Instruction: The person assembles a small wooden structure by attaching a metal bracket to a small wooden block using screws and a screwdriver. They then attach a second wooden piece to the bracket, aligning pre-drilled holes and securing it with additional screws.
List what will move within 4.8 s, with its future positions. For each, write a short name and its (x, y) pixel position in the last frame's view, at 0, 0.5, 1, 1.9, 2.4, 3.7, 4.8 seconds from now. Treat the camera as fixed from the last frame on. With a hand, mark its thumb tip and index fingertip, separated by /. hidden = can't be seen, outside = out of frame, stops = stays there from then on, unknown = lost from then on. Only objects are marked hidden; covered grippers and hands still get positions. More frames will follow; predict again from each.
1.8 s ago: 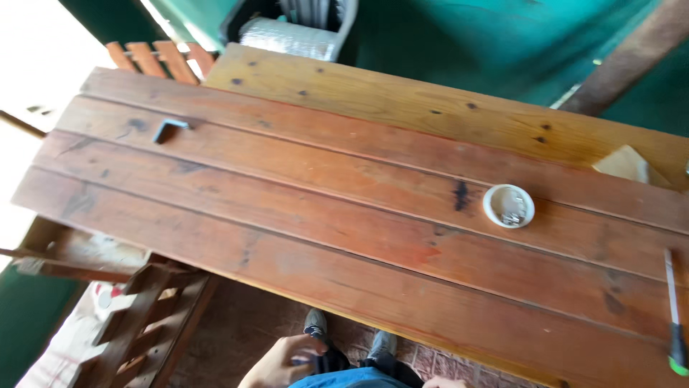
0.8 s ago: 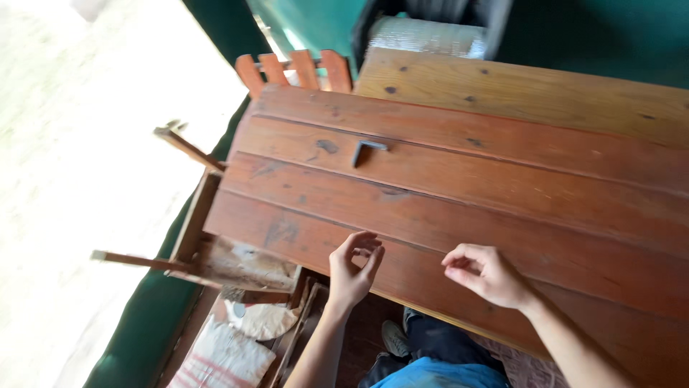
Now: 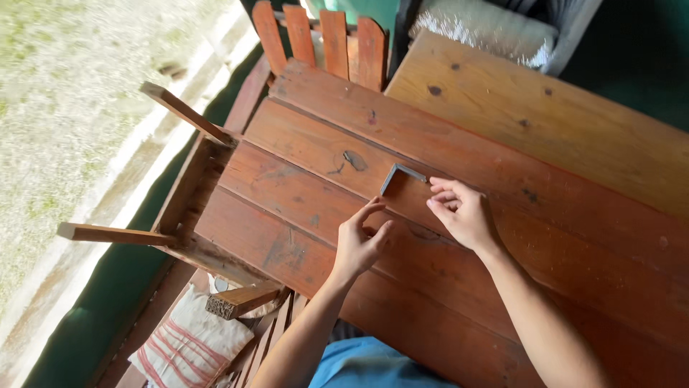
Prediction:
metal L-shaped bracket: (399, 174) (398, 174) (399, 176) (482, 264) outside outside outside
left hand: (389, 223)/(383, 207) (388, 222)/(386, 208) (385, 223)/(387, 212) (448, 283)/(451, 268) outside outside outside
right hand: (432, 202)/(432, 189) (425, 199)/(427, 190) (424, 204)/(425, 195) (507, 289)/(510, 291) outside outside outside

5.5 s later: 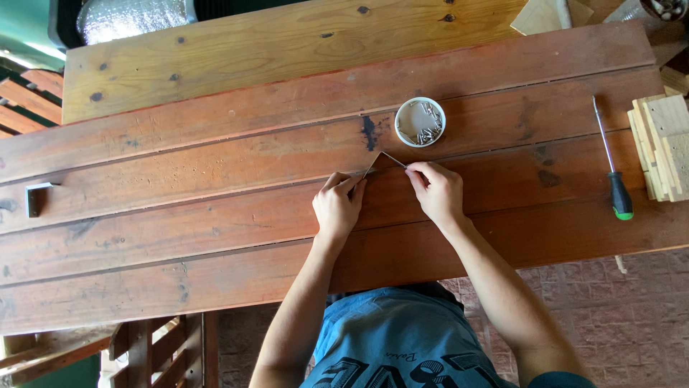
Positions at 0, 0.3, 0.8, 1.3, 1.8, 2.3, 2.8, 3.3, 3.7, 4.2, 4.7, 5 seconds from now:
metal L-shaped bracket: (382, 158) (384, 160) (384, 160) (384, 160) (384, 160) (384, 160) (384, 160) (384, 160) (384, 160) (382, 160) (382, 167) (395, 190)
small wooden block: (671, 116) (671, 116) (671, 116) (671, 116) outside (506, 169) (392, 200) stops
left hand: (364, 181)/(362, 177) (369, 188)/(363, 183) (509, 220)/(511, 212) (663, 174)/(662, 156) (657, 177)/(666, 143) (487, 183)/(475, 161) (384, 223)/(368, 206) (382, 225)/(365, 208) (380, 225)/(365, 208) (371, 184)/(361, 179) (370, 181)/(369, 176) (384, 203)/(382, 184)
right hand: (412, 168)/(409, 170) (435, 186)/(433, 185) (594, 231)/(596, 229) outside outside (528, 194)/(551, 176) (414, 214)/(416, 192) (410, 210)/(407, 187) (412, 213)/(408, 188) (409, 173)/(406, 164) (410, 170)/(414, 168) (417, 186)/(421, 174)

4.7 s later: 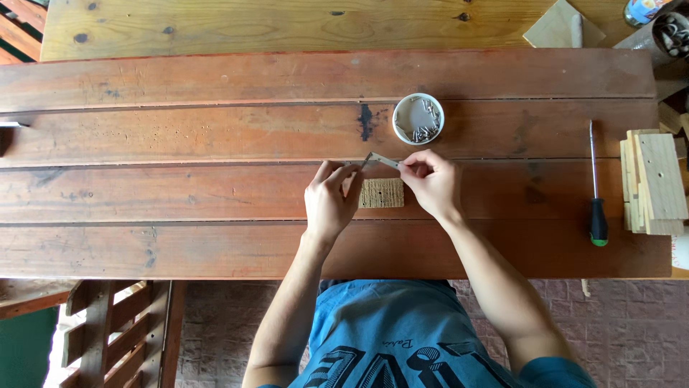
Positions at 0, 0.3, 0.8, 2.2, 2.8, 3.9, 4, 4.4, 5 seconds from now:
metal L-shaped bracket: (374, 160) (383, 184) (377, 195) (382, 193) (390, 205) (397, 189) stops
left hand: (360, 172)/(359, 167) (371, 196)/(371, 177) (363, 204)/(369, 193) (369, 194)/(373, 184) (389, 186)/(391, 179) (373, 202)/(371, 192) (372, 202)/(371, 187) (371, 204)/(369, 190) (372, 201)/(372, 193)
right hand: (402, 167)/(406, 165) (406, 184)/(412, 173) (401, 195)/(401, 185) (402, 194)/(400, 184) (395, 196)/(394, 178) (406, 193)/(402, 181) (406, 193)/(401, 183) (404, 198)/(400, 187) (409, 197)/(406, 186)

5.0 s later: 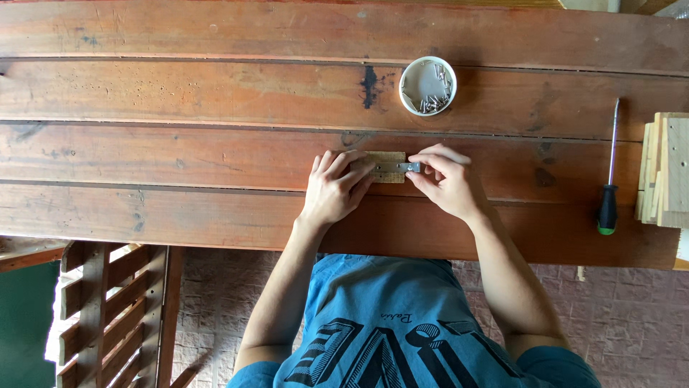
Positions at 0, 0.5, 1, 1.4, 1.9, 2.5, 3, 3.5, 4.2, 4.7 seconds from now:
metal L-shaped bracket: (401, 167) (393, 167) (380, 174) (382, 175) (381, 172) stops
left hand: (371, 175)/(372, 167) (378, 181)/(377, 167) (369, 170)/(368, 144) (372, 175)/(373, 162) (378, 176)/(369, 162) (378, 175)/(369, 162) (379, 174)/(372, 160) (379, 175)/(371, 161) (390, 183)/(376, 142) (369, 118)/(360, 92)
right hand: (411, 173)/(408, 161) (400, 166)/(394, 160) (374, 158)/(369, 159) (395, 169)/(391, 164) (401, 173)/(398, 171) (401, 169)/(398, 168) (402, 163)/(398, 162) (402, 163)/(397, 161) (420, 151)/(417, 141) (419, 104)/(416, 99)

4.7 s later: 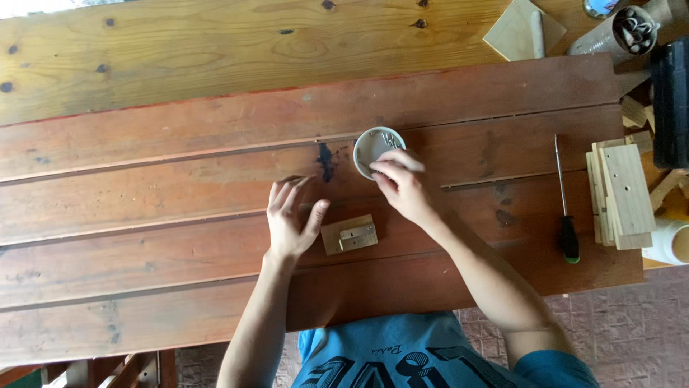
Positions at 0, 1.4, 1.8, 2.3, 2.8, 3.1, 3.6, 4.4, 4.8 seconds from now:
left hand: (327, 202)/(315, 177) (325, 248)/(323, 239) (353, 258)/(331, 232) (351, 254)/(332, 230) (355, 256)/(333, 229) (360, 313)/(346, 287) (491, 300)/(497, 275) (564, 259)/(573, 229) (560, 256)/(573, 231)
right hand: (375, 173)/(371, 170) (359, 238)/(357, 240) (357, 236)/(355, 239) (357, 239)/(355, 242) (362, 243)/(358, 247) (393, 252)/(388, 255) (537, 267)/(542, 267) (575, 236)/(592, 227) (575, 244)/(590, 229)

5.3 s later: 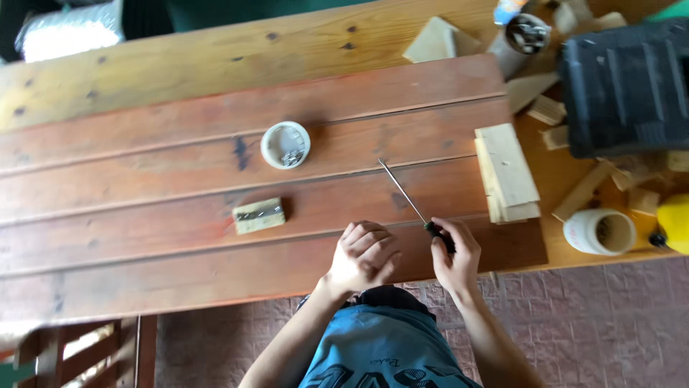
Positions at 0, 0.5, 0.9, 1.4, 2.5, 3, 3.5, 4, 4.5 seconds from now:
screwdriver with black and green handle: (418, 212) (332, 233) (315, 240) (317, 247) (315, 248) (318, 248) (312, 251) (307, 251) (306, 253)
left hand: (399, 253)/(402, 242) (256, 284)/(256, 287) (244, 241)/(217, 213) (254, 233)/(239, 208) (256, 242)/(238, 216) (255, 240)/(242, 220) (251, 238)/(247, 228) (247, 234)/(243, 230) (245, 232)/(244, 229)
right hand: (439, 236)/(432, 220) (334, 253)/(338, 236) (314, 257)/(309, 246) (317, 257)/(308, 252) (316, 254)/(306, 254) (321, 257)/(307, 252) (313, 264)/(302, 256) (305, 265)/(302, 256) (303, 270)/(304, 260)

